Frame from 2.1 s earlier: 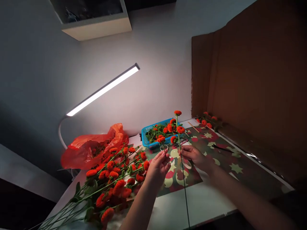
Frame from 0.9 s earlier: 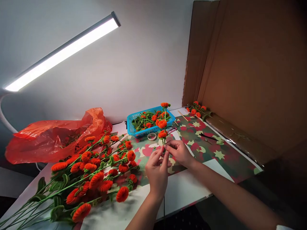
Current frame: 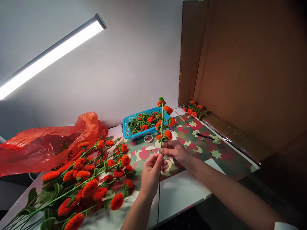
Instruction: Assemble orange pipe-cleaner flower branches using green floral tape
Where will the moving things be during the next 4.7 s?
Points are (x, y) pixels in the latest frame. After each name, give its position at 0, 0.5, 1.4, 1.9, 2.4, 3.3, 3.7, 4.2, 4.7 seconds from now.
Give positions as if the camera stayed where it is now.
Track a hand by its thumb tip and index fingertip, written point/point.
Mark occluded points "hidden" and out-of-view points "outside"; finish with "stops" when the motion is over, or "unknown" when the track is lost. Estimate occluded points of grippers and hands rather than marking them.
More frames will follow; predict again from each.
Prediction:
orange pipe-cleaner flower branch: (161, 142) (162, 143) (160, 145) (161, 143) (157, 145) (156, 146) (161, 145) (159, 144) (163, 146)
left hand: (162, 154)/(162, 157) (161, 157)/(164, 163) (160, 156)/(161, 159) (161, 154)/(159, 154) (158, 154)/(155, 150) (156, 157)/(156, 150) (163, 159)/(166, 162) (159, 158)/(161, 164) (161, 163)/(164, 168)
right hand: (161, 151)/(163, 153) (161, 152)/(163, 156) (159, 153)/(161, 158) (161, 153)/(163, 158) (160, 158)/(161, 162) (159, 160)/(164, 165) (159, 153)/(162, 158) (159, 154)/(162, 161) (163, 160)/(158, 162)

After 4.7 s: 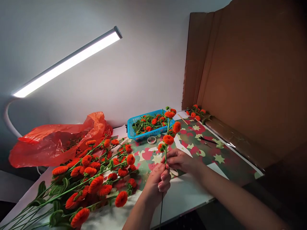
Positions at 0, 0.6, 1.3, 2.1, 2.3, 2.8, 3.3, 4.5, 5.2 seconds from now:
green floral tape roll: (174, 172) (173, 178) (171, 172) (167, 174) (168, 173) (171, 173) (171, 175) (173, 173) (174, 174)
right hand: (166, 161)/(161, 163) (167, 159)/(166, 165) (163, 159)/(166, 170) (163, 158)/(164, 159) (165, 158)/(165, 159) (163, 162)/(166, 165) (164, 163)/(163, 166) (165, 160)/(164, 163) (164, 161)/(168, 165)

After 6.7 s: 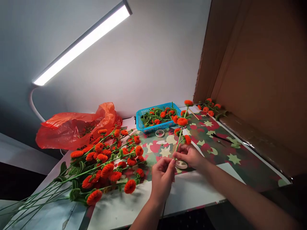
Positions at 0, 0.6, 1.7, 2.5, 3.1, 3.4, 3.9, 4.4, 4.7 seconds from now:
orange pipe-cleaner flower branch: (180, 137) (176, 138) (174, 135) (178, 134) (178, 135) (175, 137) (175, 137) (177, 136) (177, 136)
green floral tape roll: (181, 165) (180, 164) (181, 161) (188, 160) (186, 159) stops
left hand: (175, 159)/(175, 165) (172, 160)/(175, 164) (147, 111)/(146, 110) (171, 147)/(168, 143) (173, 147)/(168, 142) (173, 147)/(171, 144) (173, 152)/(177, 149) (176, 152)/(173, 149) (179, 156)/(176, 150)
right hand: (172, 155)/(177, 157) (174, 155)/(173, 160) (173, 149)/(176, 154) (179, 148)/(181, 153) (178, 150)/(182, 154) (178, 151)/(181, 155) (177, 151)/(181, 155) (175, 151)/(180, 154) (175, 149)/(178, 153)

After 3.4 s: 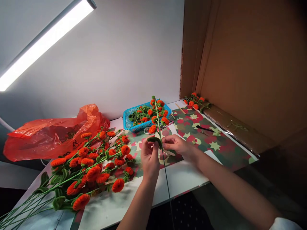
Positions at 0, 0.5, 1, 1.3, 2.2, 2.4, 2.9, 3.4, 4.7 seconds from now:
orange pipe-cleaner flower branch: (159, 132) (159, 133) (162, 132) (162, 131) (160, 131) (159, 131) (162, 127) (162, 126) (162, 128)
green floral tape roll: (169, 153) (170, 153) (170, 152) (170, 152) (166, 151) (166, 151) (164, 161) (164, 157) (173, 156)
green pipe-cleaner leaf: (154, 140) (154, 140) (157, 138) (156, 137) (153, 140) (151, 142) (153, 141) (158, 139) (164, 137)
left hand: (157, 142)/(156, 140) (159, 147)/(162, 144) (161, 147)/(158, 144) (164, 150)/(162, 145) (161, 150)/(158, 144) (160, 150)/(159, 145) (159, 151)/(156, 148) (159, 148)/(156, 145) (162, 149)/(161, 148)
right hand: (161, 145)/(166, 149) (160, 146)/(166, 149) (159, 146)/(165, 148) (160, 144)/(164, 147) (160, 143)/(161, 148) (158, 144)/(161, 149) (161, 147)/(153, 148) (161, 145)/(156, 146) (163, 146)/(165, 147)

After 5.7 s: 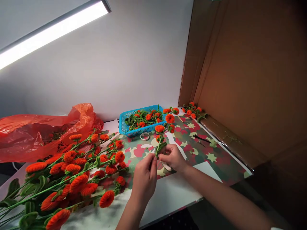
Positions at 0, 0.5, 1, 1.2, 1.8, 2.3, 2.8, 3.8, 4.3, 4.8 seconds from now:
green floral tape roll: (166, 165) (170, 167) (165, 164) (164, 164) (163, 164) (165, 167) (164, 163) (163, 163) (163, 172) (165, 169)
green pipe-cleaner leaf: (161, 148) (162, 149) (156, 148) (153, 148) (149, 146) (153, 150) (153, 144) (165, 143) stops
left hand: (158, 158)/(159, 166) (155, 155)/(154, 166) (157, 156)/(155, 166) (154, 156)/(154, 158) (153, 155)/(154, 162) (154, 158)/(154, 166) (158, 161)/(158, 164) (157, 161)/(159, 164) (160, 159)/(161, 162) (162, 159)/(162, 165)
right hand: (159, 156)/(158, 157) (156, 157)/(151, 156) (156, 154)/(155, 156) (154, 155)/(153, 157) (154, 153)/(153, 157) (154, 159)/(151, 161) (156, 153)/(157, 158) (158, 153)/(159, 155) (160, 154)/(160, 152) (160, 154)/(162, 158)

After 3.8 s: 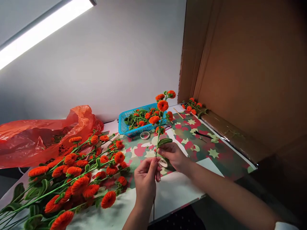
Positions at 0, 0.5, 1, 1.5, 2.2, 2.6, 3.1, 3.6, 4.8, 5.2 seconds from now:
orange pipe-cleaner flower branch: (159, 134) (155, 134) (157, 131) (160, 133) (164, 128) (162, 132) (160, 132) (159, 130) (159, 133) (157, 134)
green floral tape roll: (163, 162) (164, 171) (165, 168) (168, 159) (173, 157) (171, 158) (171, 158) (170, 154) (171, 160) (169, 163)
green pipe-cleaner leaf: (165, 142) (163, 140) (163, 143) (168, 145) (171, 139) (169, 141) (168, 141) (167, 140) (166, 140) (165, 142)
green pipe-cleaner leaf: hidden hidden hidden hidden hidden (127, 114) (126, 115) (148, 150) (151, 146) (152, 142)
left hand: (156, 160)/(159, 163) (160, 158)/(161, 161) (162, 158)/(162, 164) (163, 168)/(160, 174) (131, 121)/(130, 119) (124, 113)/(124, 114) (121, 115)/(128, 112) (144, 143)/(148, 144) (153, 148)/(155, 145) (151, 147)/(156, 147)
right hand: (157, 152)/(158, 154) (159, 153)/(160, 150) (159, 153)/(162, 157) (162, 155)/(163, 159) (165, 146)/(166, 144) (164, 148)/(164, 146) (162, 150)/(162, 148) (162, 151)/(162, 151) (159, 152)/(157, 147) (158, 154)/(156, 151)

